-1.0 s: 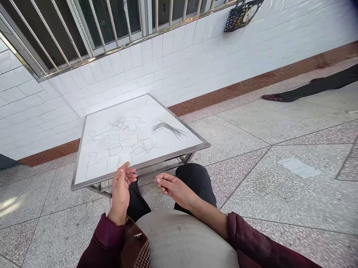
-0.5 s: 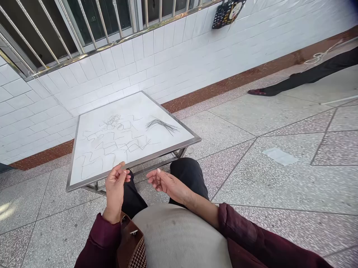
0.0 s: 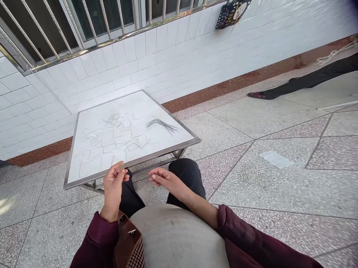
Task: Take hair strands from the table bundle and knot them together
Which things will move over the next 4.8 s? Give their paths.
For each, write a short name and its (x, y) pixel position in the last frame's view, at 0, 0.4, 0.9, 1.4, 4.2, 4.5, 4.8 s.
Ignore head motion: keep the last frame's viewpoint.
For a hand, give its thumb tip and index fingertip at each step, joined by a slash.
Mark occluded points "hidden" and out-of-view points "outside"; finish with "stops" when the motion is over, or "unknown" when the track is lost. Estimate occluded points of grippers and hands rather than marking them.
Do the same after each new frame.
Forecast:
thin wiry strand: (140, 174) (137, 171) (138, 169) (159, 138) (147, 134) stops
left hand: (125, 168)/(122, 163) (128, 168)/(126, 164) (126, 167)/(125, 163) (134, 183)/(139, 182) unknown
right hand: (152, 174)/(149, 175) (146, 170)/(143, 166) (147, 163)/(145, 166) (156, 134)/(155, 136) (153, 129)/(152, 133) (147, 115)/(144, 116) (143, 114)/(141, 115)

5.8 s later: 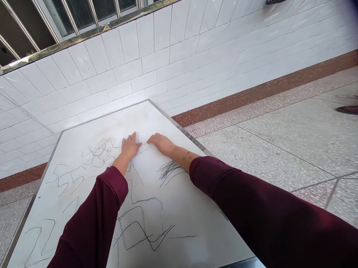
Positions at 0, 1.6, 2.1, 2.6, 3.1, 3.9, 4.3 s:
thin zigzag strand: (140, 148) (133, 143) stops
left hand: (140, 142)/(135, 133) outside outside outside outside unknown
right hand: (154, 142)/(147, 144) (206, 195)/(205, 191) (199, 183)/(198, 182) (186, 173)/(182, 173) (191, 184)/(190, 189) unknown

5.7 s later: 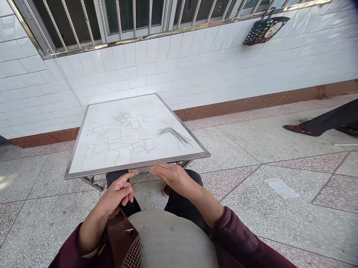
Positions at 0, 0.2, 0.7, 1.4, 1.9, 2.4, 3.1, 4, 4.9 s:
thin wiry strand: (147, 173) (147, 173) (146, 174) (147, 183) (143, 180) (146, 177) (147, 174) (145, 174) (143, 178)
left hand: (134, 185)/(136, 172) (130, 179)/(132, 169) (139, 181)/(141, 172) (140, 197)/(144, 182) (130, 190)/(133, 177) (145, 175)/(145, 160) (148, 176)/(146, 164) (145, 172)/(140, 162) (141, 175)/(141, 166)
right hand: (157, 172)/(150, 174) (158, 171)/(151, 171) (153, 174)/(147, 174) (151, 184)/(145, 191) (150, 179)/(145, 181) (150, 176)/(146, 178) (151, 175)/(150, 179) (150, 173)/(147, 173) (148, 180)/(146, 181)

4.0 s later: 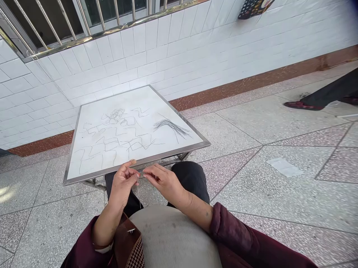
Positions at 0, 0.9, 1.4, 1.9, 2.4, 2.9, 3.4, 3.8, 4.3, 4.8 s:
thin wiry strand: (142, 174) (140, 178) (139, 180) (139, 180) (136, 180) (138, 179) (138, 178) (136, 182) (135, 180) (134, 177)
left hand: (140, 172)/(135, 161) (137, 176)/(137, 166) (136, 176)/(136, 165) (137, 175)/(136, 166) (134, 175)/(136, 167) (131, 170)/(130, 161) (135, 174)/(134, 162) (133, 173)/(132, 161) (131, 171)/(131, 162) (126, 168)/(123, 157)
right hand: (147, 173)/(144, 173) (145, 180)/(143, 182) (145, 181)/(141, 179) (145, 181)/(140, 179) (143, 185)/(136, 181) (145, 179)/(140, 176) (144, 181)/(139, 177) (143, 183)/(138, 179) (143, 185)/(137, 183) (141, 186)/(139, 185)

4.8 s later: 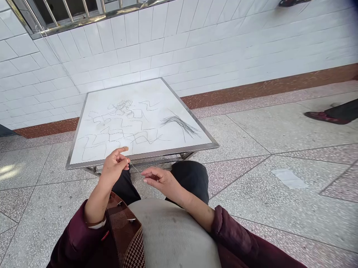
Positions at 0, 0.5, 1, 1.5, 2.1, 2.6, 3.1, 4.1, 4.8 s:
thin wiry strand: (137, 169) (143, 162) (148, 163) (144, 170) (143, 172) (143, 173) (146, 180) (149, 173) (148, 174)
left hand: (131, 159)/(128, 148) (132, 149)/(130, 142) (141, 166)/(146, 164) (144, 160)/(146, 161) (139, 159)/(142, 157) (140, 160)/(141, 157) (145, 172)/(150, 168) (147, 167)/(148, 159) (145, 176)/(148, 161)
right hand: (144, 179)/(142, 177) (147, 173)/(147, 173) (150, 167)/(149, 168) (146, 172)/(145, 172) (145, 174)/(144, 172) (145, 175)/(143, 175) (147, 184)/(148, 186) (153, 170)/(150, 174) (149, 174)/(152, 177)

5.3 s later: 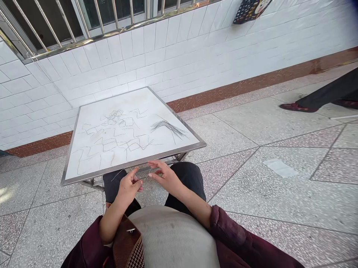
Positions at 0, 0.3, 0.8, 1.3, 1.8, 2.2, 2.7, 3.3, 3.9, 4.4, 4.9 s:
thin wiry strand: (140, 179) (142, 180) (140, 179) (142, 177) (144, 177) (139, 170) (143, 172) (143, 169) (145, 179) (148, 179) (145, 175)
left hand: (142, 181)/(140, 168) (142, 183)/(141, 169) (144, 187)/(146, 190) (145, 183)/(141, 170) (149, 184)/(142, 168) (131, 172)/(130, 161) (133, 178)/(136, 163) (136, 174)/(140, 167) (149, 184)/(139, 168) (152, 185)/(148, 173) (147, 182)/(143, 169)
right hand: (149, 173)/(147, 164) (147, 179)/(145, 179) (140, 175)/(139, 175) (143, 170)/(144, 172) (147, 168)/(146, 171) (147, 172)/(147, 174) (150, 171)/(150, 172) (149, 173)/(149, 174) (148, 172)/(150, 173) (148, 172)/(149, 174) (147, 172)/(146, 171)

